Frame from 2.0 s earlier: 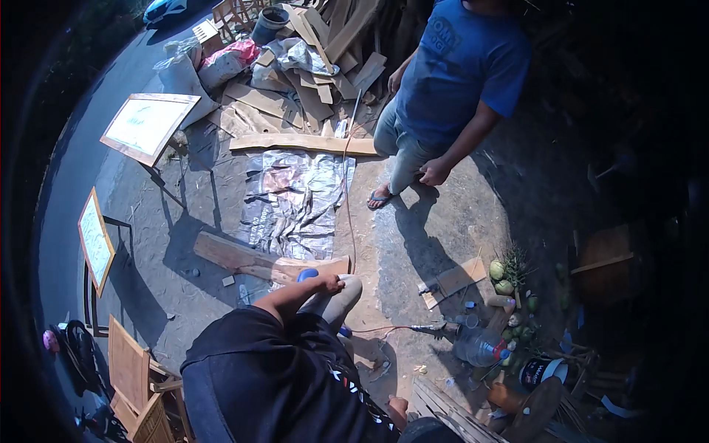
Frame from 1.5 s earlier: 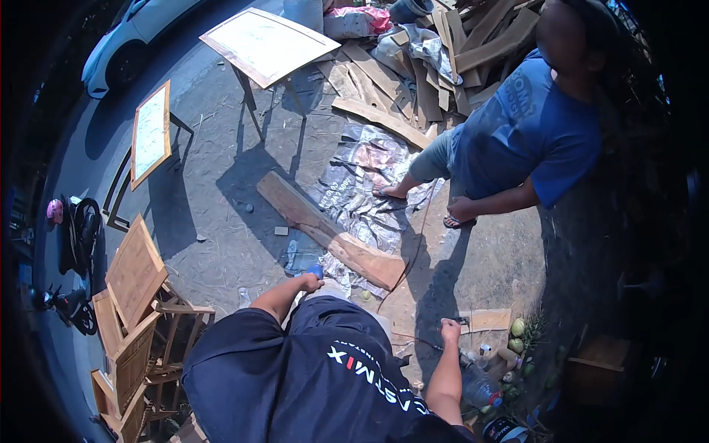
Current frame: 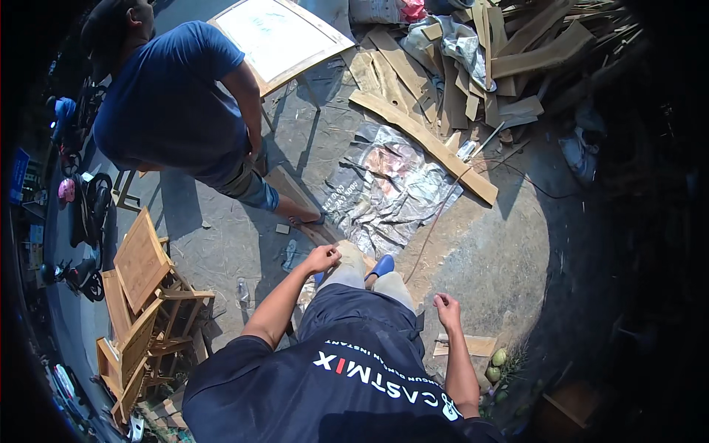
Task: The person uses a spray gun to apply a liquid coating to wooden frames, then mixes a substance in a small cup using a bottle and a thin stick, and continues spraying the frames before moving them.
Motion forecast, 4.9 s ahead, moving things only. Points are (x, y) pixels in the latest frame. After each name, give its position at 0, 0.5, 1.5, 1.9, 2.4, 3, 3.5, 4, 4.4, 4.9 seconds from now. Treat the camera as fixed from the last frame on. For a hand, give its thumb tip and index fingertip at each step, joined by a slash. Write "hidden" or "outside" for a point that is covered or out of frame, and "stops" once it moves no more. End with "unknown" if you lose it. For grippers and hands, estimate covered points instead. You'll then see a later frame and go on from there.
left hand: (338, 255)/(335, 257) (322, 245)/(317, 248) (335, 212)/(334, 217) (349, 261)/(353, 265) (337, 300)/(337, 305) (338, 215)/(335, 226) (335, 201)/(340, 214) (351, 193)/(350, 196) (320, 221)/(318, 226) (338, 143)/(337, 147)

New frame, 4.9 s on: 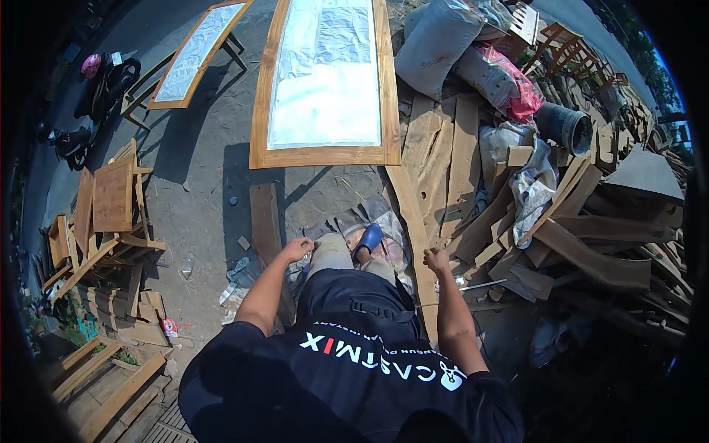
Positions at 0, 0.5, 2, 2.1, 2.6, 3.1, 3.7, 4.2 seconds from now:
left hand: (326, 243)/(325, 242) (356, 222)/(357, 233) (327, 211)/(337, 214) (323, 206)/(334, 210) (326, 200)/(344, 200) (330, 197)/(341, 207) (316, 185)/(327, 202) (227, 178)/(239, 192)
right hand: (439, 257)/(440, 259) (438, 191)/(439, 193) outside outside outside outside outside outside

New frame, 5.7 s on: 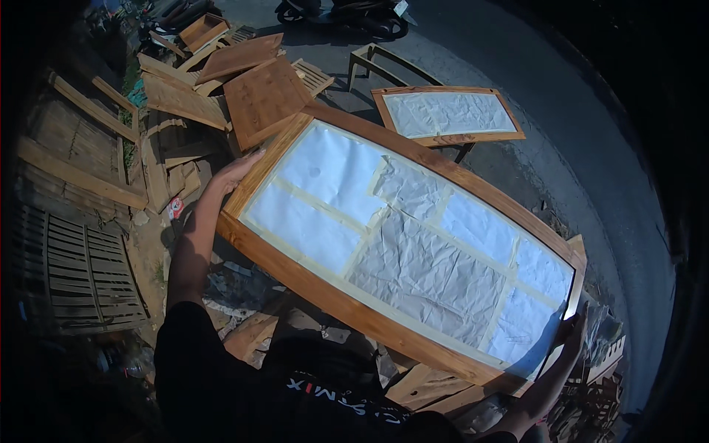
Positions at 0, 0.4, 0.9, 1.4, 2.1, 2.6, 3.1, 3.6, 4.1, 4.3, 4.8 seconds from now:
left hand: (265, 149)/(268, 161) (304, 116)/(306, 130) (314, 106)/(318, 123) (321, 133)/(321, 155) (322, 140)/(320, 159) (308, 138)/(301, 151) (298, 160)/(289, 176) (288, 168)/(282, 186) (271, 176)/(263, 197) (276, 185)/(264, 206) (259, 194)/(251, 217)
right hand: (581, 324)/(563, 338) (575, 366)/(552, 376) (550, 401)/(527, 404) (605, 344)/(582, 359) (613, 352)/(591, 365) (597, 355)/(578, 371) (599, 323)/(582, 352) (606, 303)/(591, 333) (599, 287)/(583, 315) (605, 295)/(589, 322) (597, 296)/(582, 320)

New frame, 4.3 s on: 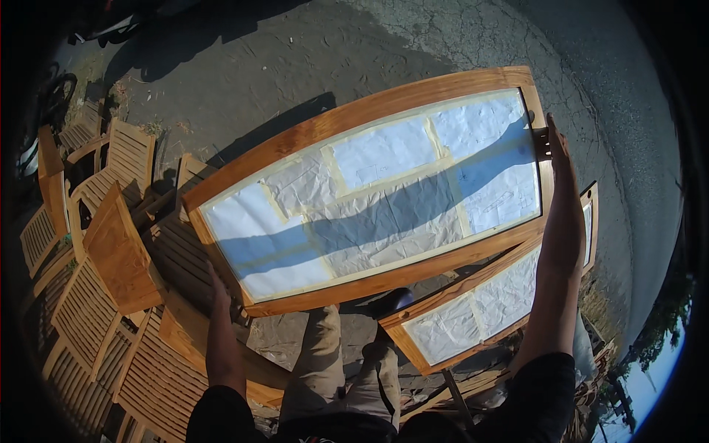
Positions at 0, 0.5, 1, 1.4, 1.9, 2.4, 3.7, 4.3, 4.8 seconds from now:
large wooden frame with white and grey paper masking: (371, 194) (371, 194) (371, 194) (371, 194) (371, 194) (389, 188) (401, 265) stops
left hand: (208, 261)/(218, 267) (211, 277)/(224, 281) (206, 275)/(219, 275) (201, 278)/(211, 280) (207, 278)/(216, 282) (217, 277)/(204, 271) (344, 385)/(342, 380) (445, 390)/(442, 383) (412, 385)/(407, 377)
right hand: (548, 113)/(538, 132) (537, 107)/(529, 122) (530, 107)/(524, 122) (528, 101)/(517, 118) (532, 113)/(533, 122) (531, 283)/(531, 279) (417, 402)/(416, 400) (454, 403)/(452, 399) (436, 436)/(434, 433)

